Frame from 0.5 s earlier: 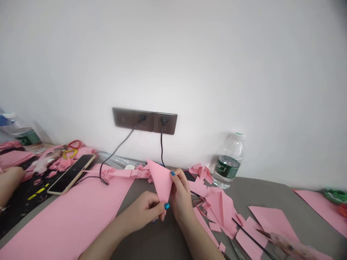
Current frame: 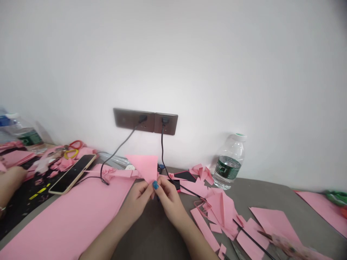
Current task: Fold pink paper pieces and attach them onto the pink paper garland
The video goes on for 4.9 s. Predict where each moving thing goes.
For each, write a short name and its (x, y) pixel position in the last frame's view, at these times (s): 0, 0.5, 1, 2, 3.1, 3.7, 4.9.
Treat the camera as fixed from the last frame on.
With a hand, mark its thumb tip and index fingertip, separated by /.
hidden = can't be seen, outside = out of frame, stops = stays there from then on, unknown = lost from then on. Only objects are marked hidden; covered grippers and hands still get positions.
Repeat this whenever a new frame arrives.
folded pink paper square: (147, 167) (144, 169) (141, 175) (152, 185) (152, 185) (145, 185) (140, 191)
left hand: (156, 181)/(149, 198) (141, 171)/(136, 188) (116, 159)/(113, 173) (155, 180)/(156, 178) (152, 177)/(151, 184) (142, 170)/(135, 187) (139, 169)/(142, 173)
right hand: (156, 181)/(156, 194) (151, 187)/(158, 199) (152, 190)/(162, 201) (161, 176)/(161, 181) (161, 176)/(163, 186) (153, 183)/(161, 195) (151, 187)/(160, 198)

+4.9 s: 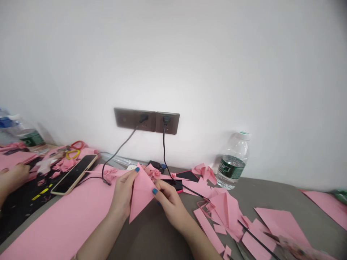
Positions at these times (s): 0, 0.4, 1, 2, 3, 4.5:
folded pink paper square: (142, 191) (140, 194) (145, 188) (145, 184) (138, 194) (143, 189)
left hand: (141, 169)/(143, 173) (140, 168)/(143, 166) (138, 166)/(145, 166) (141, 172)/(140, 182) unknown

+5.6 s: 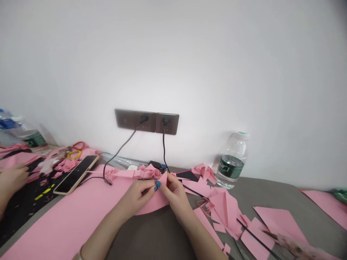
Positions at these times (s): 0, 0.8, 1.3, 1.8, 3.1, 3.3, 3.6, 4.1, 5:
folded pink paper square: (156, 199) (159, 209) (176, 192) (174, 189) (164, 176) (159, 174) (159, 176) (157, 182) (161, 181)
left hand: (156, 184)/(148, 194) (157, 189)/(147, 197) (159, 194)/(148, 203) (150, 178)/(151, 188) (156, 185)/(160, 171) (148, 174)/(153, 170) (151, 173)/(151, 170) (154, 177)/(155, 174) (155, 180)/(156, 172)
right hand: (158, 181)/(156, 179) (163, 177)/(165, 185) (183, 169)/(184, 178) (189, 167)/(189, 177) (166, 174)/(176, 188) (165, 175)/(173, 187) (168, 173)/(166, 176) (166, 175)/(162, 176) (168, 172)/(171, 166)

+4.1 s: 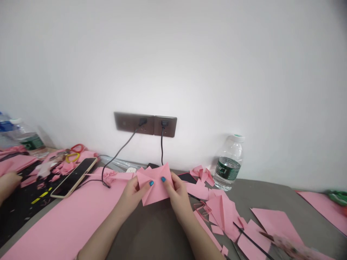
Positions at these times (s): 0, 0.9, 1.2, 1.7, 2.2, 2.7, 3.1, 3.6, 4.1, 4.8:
folded pink paper square: (155, 184) (160, 184) (158, 193) (155, 195) (155, 197) (152, 188) (153, 177) (154, 181) stops
left hand: (152, 180)/(154, 176) (153, 183)/(154, 174) (156, 185)/(152, 195) (154, 182)/(146, 193) (154, 183)/(146, 193) (150, 178)/(144, 190) (148, 176)/(151, 177) (147, 175)/(149, 171) (144, 173)/(146, 170) (144, 172)/(148, 174)
right hand: (164, 177)/(160, 178) (166, 175)/(170, 168) (160, 179)/(163, 172) (161, 177)/(161, 184) (163, 176)/(161, 187) (157, 182)/(160, 189) (162, 177)/(163, 182) (164, 175)/(163, 180) (164, 176)/(161, 178) (164, 176)/(163, 180)

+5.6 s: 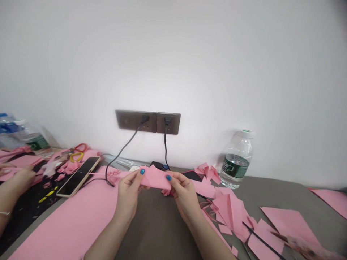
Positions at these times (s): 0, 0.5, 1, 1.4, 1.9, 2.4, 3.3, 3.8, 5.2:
folded pink paper square: (155, 178) (155, 178) (154, 185) (155, 179) (157, 179) (156, 179) (156, 185) (159, 203) (158, 196)
left hand: (145, 170)/(148, 171) (143, 171)/(148, 172) (146, 172)/(149, 173) (146, 171)/(150, 168) (147, 172)/(152, 170) (146, 172)/(152, 174) (147, 175)/(151, 174) (155, 183)/(161, 189) (154, 180)/(151, 195)
right hand: (168, 175)/(165, 174) (168, 174)/(166, 176) (162, 181)/(166, 187) (165, 176)/(166, 184) (169, 174)/(166, 177) (169, 175)/(167, 175) (165, 184)/(166, 186) (158, 191)/(162, 202) (161, 182)/(166, 199)

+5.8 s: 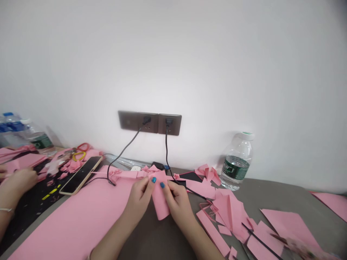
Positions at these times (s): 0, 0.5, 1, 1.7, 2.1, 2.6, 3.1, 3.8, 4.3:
folded pink paper square: (160, 195) (162, 192) (164, 190) (173, 199) (182, 184) (155, 167) (150, 174) (154, 171) (156, 171)
left hand: (151, 175)/(146, 190) (145, 174)/(142, 188) (164, 185)/(163, 201) (172, 203)/(155, 213) (170, 212)/(156, 222) (158, 176)/(154, 191) (164, 184)/(168, 198) (153, 174)/(151, 191) (159, 180)/(154, 193)
right hand: (162, 182)/(168, 197) (165, 181)/(170, 195) (168, 177)/(169, 192) (168, 177)/(171, 190) (184, 166)/(180, 171) (168, 175)/(168, 186) (166, 176)/(167, 180) (167, 175)/(169, 183) (166, 175)/(167, 184)

